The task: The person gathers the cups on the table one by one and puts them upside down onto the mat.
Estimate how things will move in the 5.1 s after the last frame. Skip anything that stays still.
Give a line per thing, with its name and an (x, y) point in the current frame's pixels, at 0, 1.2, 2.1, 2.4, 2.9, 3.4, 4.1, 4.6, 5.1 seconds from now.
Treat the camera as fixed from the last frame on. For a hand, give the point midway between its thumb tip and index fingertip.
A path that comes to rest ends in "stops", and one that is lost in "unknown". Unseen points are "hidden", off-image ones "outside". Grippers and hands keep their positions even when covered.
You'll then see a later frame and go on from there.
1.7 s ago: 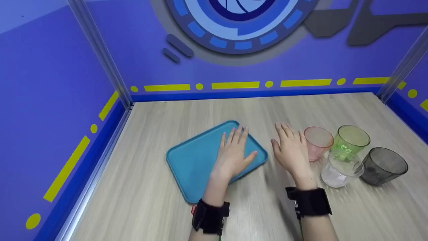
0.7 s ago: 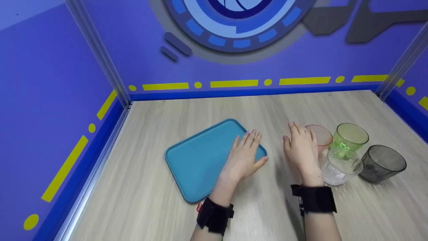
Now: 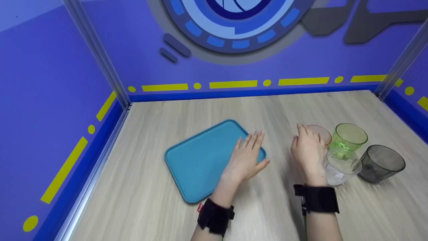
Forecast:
pink translucent cup: (318, 139) (318, 139) (315, 139) (314, 139) (310, 141) (308, 142) (299, 144) (291, 147) (284, 145)
right hand: (299, 133) (305, 140) (305, 140) (306, 141) (301, 142) (301, 144) (300, 143) (296, 142) (291, 141)

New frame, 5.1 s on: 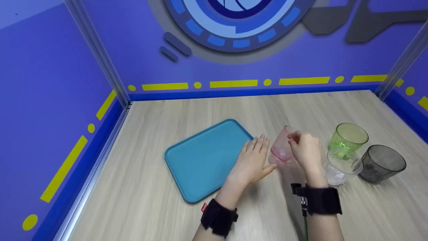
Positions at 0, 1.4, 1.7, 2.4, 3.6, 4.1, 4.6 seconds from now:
pink translucent cup: (285, 145) (281, 143) (280, 142) (278, 142) (273, 142) stops
right hand: (292, 141) (287, 140) (286, 140) (282, 139) (279, 139) stops

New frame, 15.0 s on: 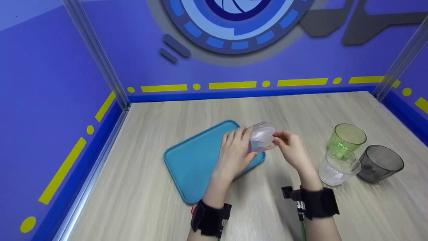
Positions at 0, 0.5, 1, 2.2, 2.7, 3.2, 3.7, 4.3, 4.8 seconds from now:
pink translucent cup: (260, 137) (260, 137) (259, 137) (257, 138) (256, 137) (255, 137) (255, 138) (254, 138) (244, 140)

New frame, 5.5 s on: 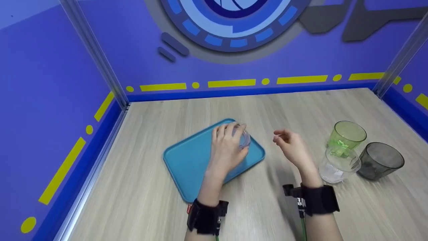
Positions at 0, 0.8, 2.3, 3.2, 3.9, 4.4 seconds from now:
pink translucent cup: (237, 137) (213, 136) (208, 135) (203, 136) (197, 137) (191, 140)
left hand: (249, 137) (224, 132) (218, 131) (213, 132) (207, 133) (199, 135)
right hand: (277, 137) (288, 136) (313, 142) (323, 148) (326, 150) (326, 155)

